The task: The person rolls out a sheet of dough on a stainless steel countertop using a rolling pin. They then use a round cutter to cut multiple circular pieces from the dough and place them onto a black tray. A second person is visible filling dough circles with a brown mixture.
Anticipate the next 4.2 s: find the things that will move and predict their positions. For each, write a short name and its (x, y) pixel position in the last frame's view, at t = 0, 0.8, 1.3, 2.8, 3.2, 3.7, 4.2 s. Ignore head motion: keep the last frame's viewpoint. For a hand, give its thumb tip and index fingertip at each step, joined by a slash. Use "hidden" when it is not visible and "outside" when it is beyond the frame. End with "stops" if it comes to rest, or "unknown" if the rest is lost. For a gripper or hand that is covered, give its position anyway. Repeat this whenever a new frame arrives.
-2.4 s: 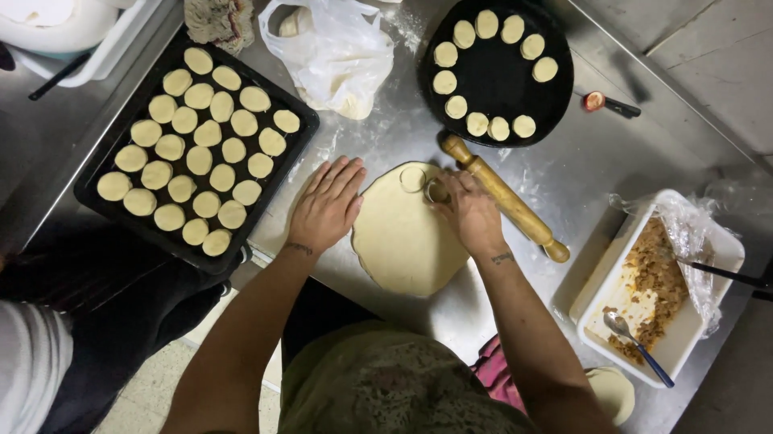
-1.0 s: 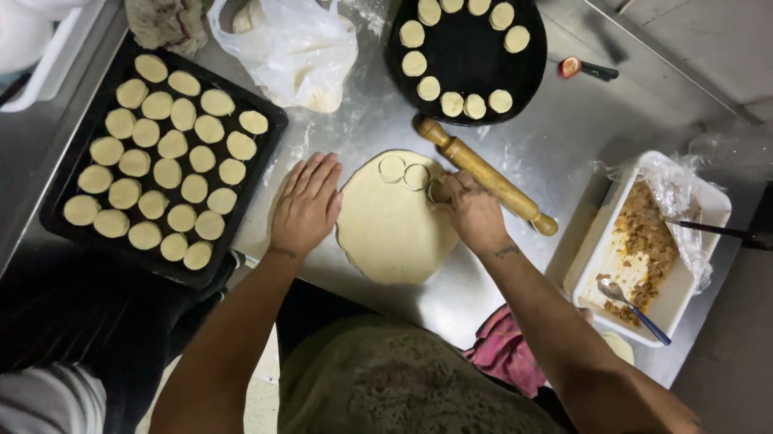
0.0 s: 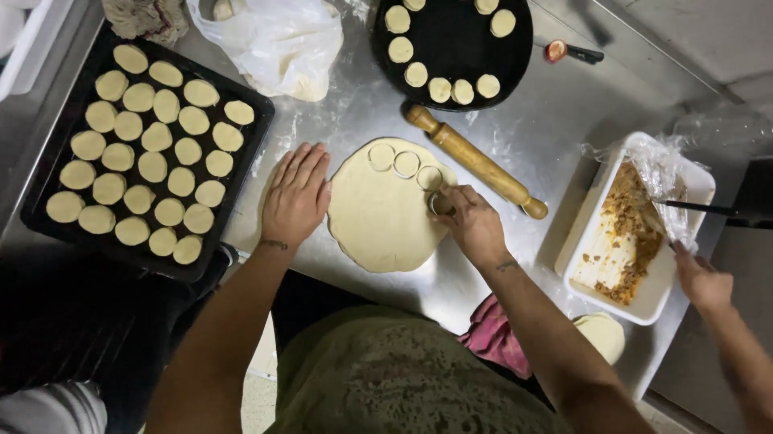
round metal cutter: (441, 203) (362, 178) (354, 176) (385, 159) (386, 190) (383, 189) (384, 184)
right hand: (435, 219)/(446, 193) (365, 200)/(361, 163) (352, 195)/(348, 163) (383, 180)/(390, 144) (390, 210)/(389, 180) (387, 205)/(377, 181) (389, 207)/(390, 165)

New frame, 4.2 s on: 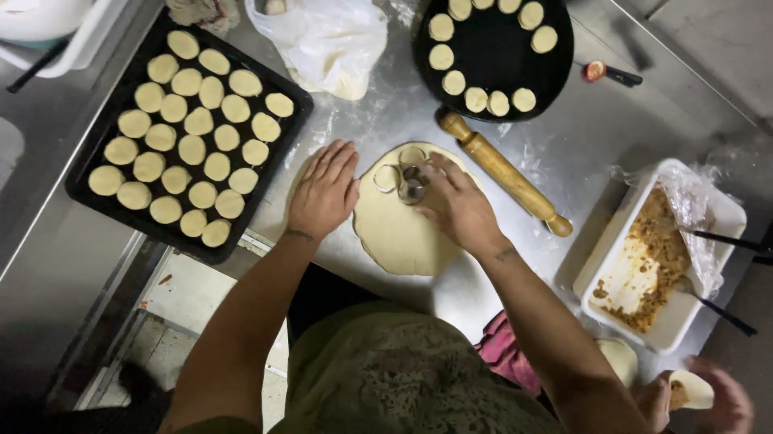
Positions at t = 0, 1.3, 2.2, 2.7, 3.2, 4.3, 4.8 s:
round metal cutter: (413, 187) (434, 206) (396, 214) (369, 206) (369, 207) (394, 218) (456, 215)
right hand: (415, 211)/(421, 169) (439, 225)/(437, 194) (389, 234)/(392, 200) (369, 224)/(370, 192) (369, 227)/(368, 190) (399, 237)/(394, 209) (445, 230)/(461, 198)

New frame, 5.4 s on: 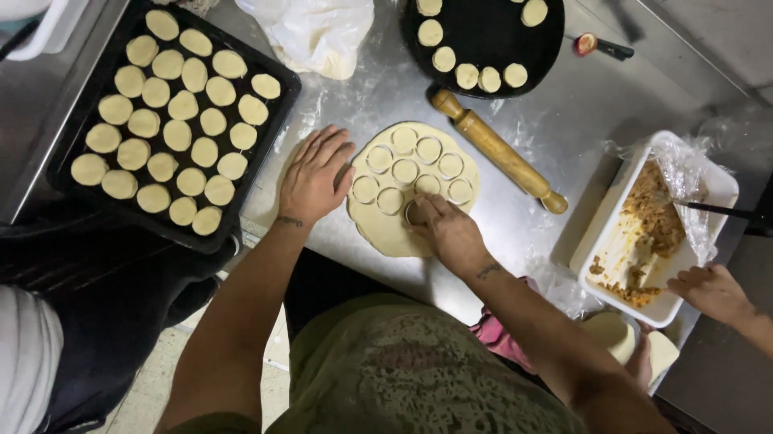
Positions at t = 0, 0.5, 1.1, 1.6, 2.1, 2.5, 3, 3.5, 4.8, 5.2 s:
round metal cutter: (417, 213) (421, 215) (448, 220) (447, 222) (406, 237) (388, 232) (389, 228) (423, 212) (523, 226) (523, 226)
left hand: (355, 167)/(353, 146) (355, 169)/(352, 148) (356, 166)/(354, 144) (355, 166)/(353, 147) (354, 167)/(352, 147) (353, 168)/(352, 147) (354, 167)/(353, 146) (352, 167)/(352, 147) (351, 175)/(347, 169) (362, 171)/(362, 166)
right hand: (414, 230)/(418, 200) (415, 230)/(429, 210) (445, 239)/(451, 207) (445, 237)/(446, 211) (402, 258)/(409, 224) (387, 249)/(386, 223) (386, 248)/(383, 221) (419, 235)/(433, 223) (470, 181)/(478, 181) (475, 183)/(478, 177)

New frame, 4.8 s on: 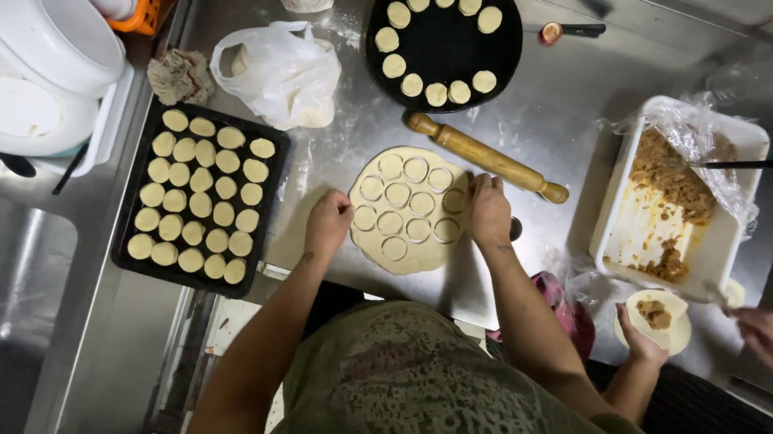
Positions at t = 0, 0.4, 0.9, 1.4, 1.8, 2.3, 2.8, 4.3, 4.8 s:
sheet of dough: (408, 210) (411, 209) (416, 208) (410, 213) (406, 224) (394, 213) (385, 218) (406, 253) (423, 267)
left hand: (353, 209)/(349, 204) (357, 205)/(356, 200) (395, 206)/(397, 204) (417, 215)/(420, 228) (418, 210)/(421, 232) (277, 143)/(297, 166) (291, 202)/(295, 245) (377, 274)/(370, 248) (394, 307)/(389, 297)
right hand: (466, 191)/(475, 189) (470, 192)/(473, 185) (478, 186)/(479, 181) (438, 266)/(439, 261) (431, 263)/(434, 245) (442, 266)/(444, 260) (367, 221)/(370, 201) (422, 287)/(417, 290) (428, 309)/(422, 264)

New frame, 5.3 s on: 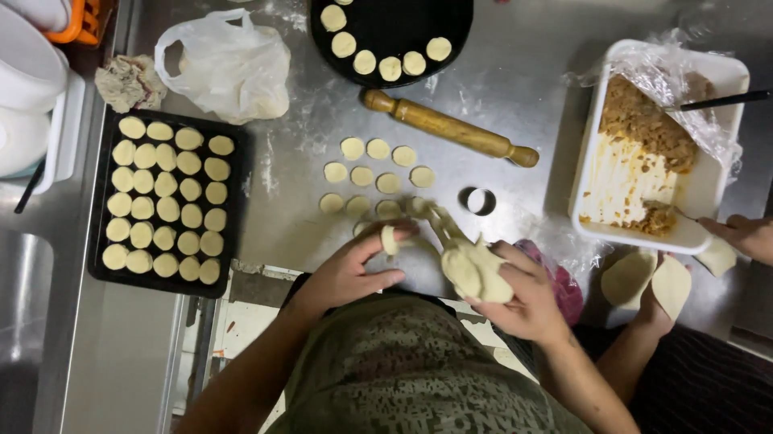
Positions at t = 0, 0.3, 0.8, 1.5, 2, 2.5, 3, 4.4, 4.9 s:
sheet of dough: (469, 265) (459, 249) (372, 133) (304, 108) (328, 42) (238, 20) (201, 25) hidden hidden
white plastic bag: (230, 69) (230, 69) (230, 69) (230, 69) (220, 62) (262, 93) (211, 64) (231, 73) (231, 73)
small dough round: (378, 148) (378, 148) (378, 148) (378, 148) (378, 148) (378, 148) (378, 148) (378, 148) (389, 122)
left hand: (406, 280)/(413, 235) (453, 318)/(467, 231) (342, 158)/(335, 125) (179, 58)/(134, 12) (297, 147)/(295, 80) (251, 63)/(219, 21) outside (339, 178)/(334, 165) (342, 183)/(343, 172)
right hand: (472, 300)/(492, 296) (456, 285)/(472, 267) (344, 189)/(346, 185) (325, 149)/(306, 104) (331, 48)/(334, 23) (242, 23)/outside (206, 14)/(190, 4) (378, 151)/(378, 140) (379, 150)/(379, 147)

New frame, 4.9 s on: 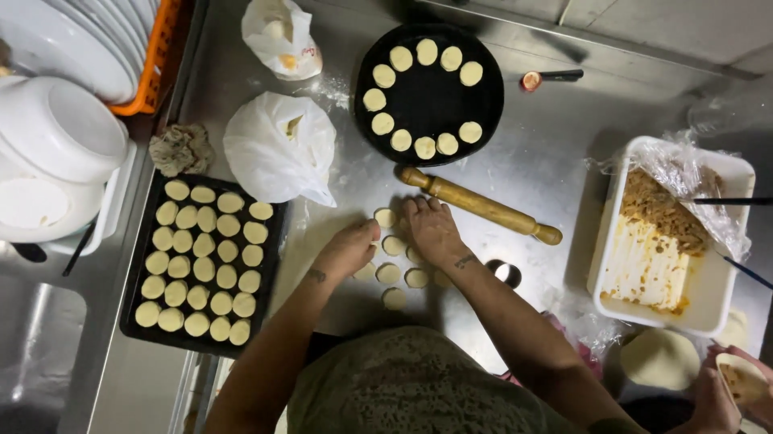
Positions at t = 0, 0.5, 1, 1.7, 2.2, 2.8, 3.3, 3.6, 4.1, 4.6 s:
small dough round: (422, 199) (439, 174) (474, 97) (473, 93) stops
small dough round: (371, 235) (374, 212) (402, 169) (451, 110) (455, 98) (431, 99) (443, 103) (465, 102) (473, 111) (471, 112)
left hand: (373, 250)/(374, 239) (374, 213)/(377, 200) (402, 176)/(408, 160) (447, 112)/(454, 100) (447, 97)/(454, 84) (424, 97)/(431, 86) (438, 99)/(443, 89) (460, 101)/(465, 84) (464, 106)/(465, 96) (462, 99)/(465, 91)
right hand: (410, 221)/(409, 215) (444, 181)/(439, 162) (479, 95)/(478, 86) (477, 85)/(471, 85) (487, 111)/(480, 107) (467, 130)/(468, 126) (465, 125)/(461, 120) (469, 95)/(471, 86) (482, 108)/(487, 105) (473, 89)/(482, 91)

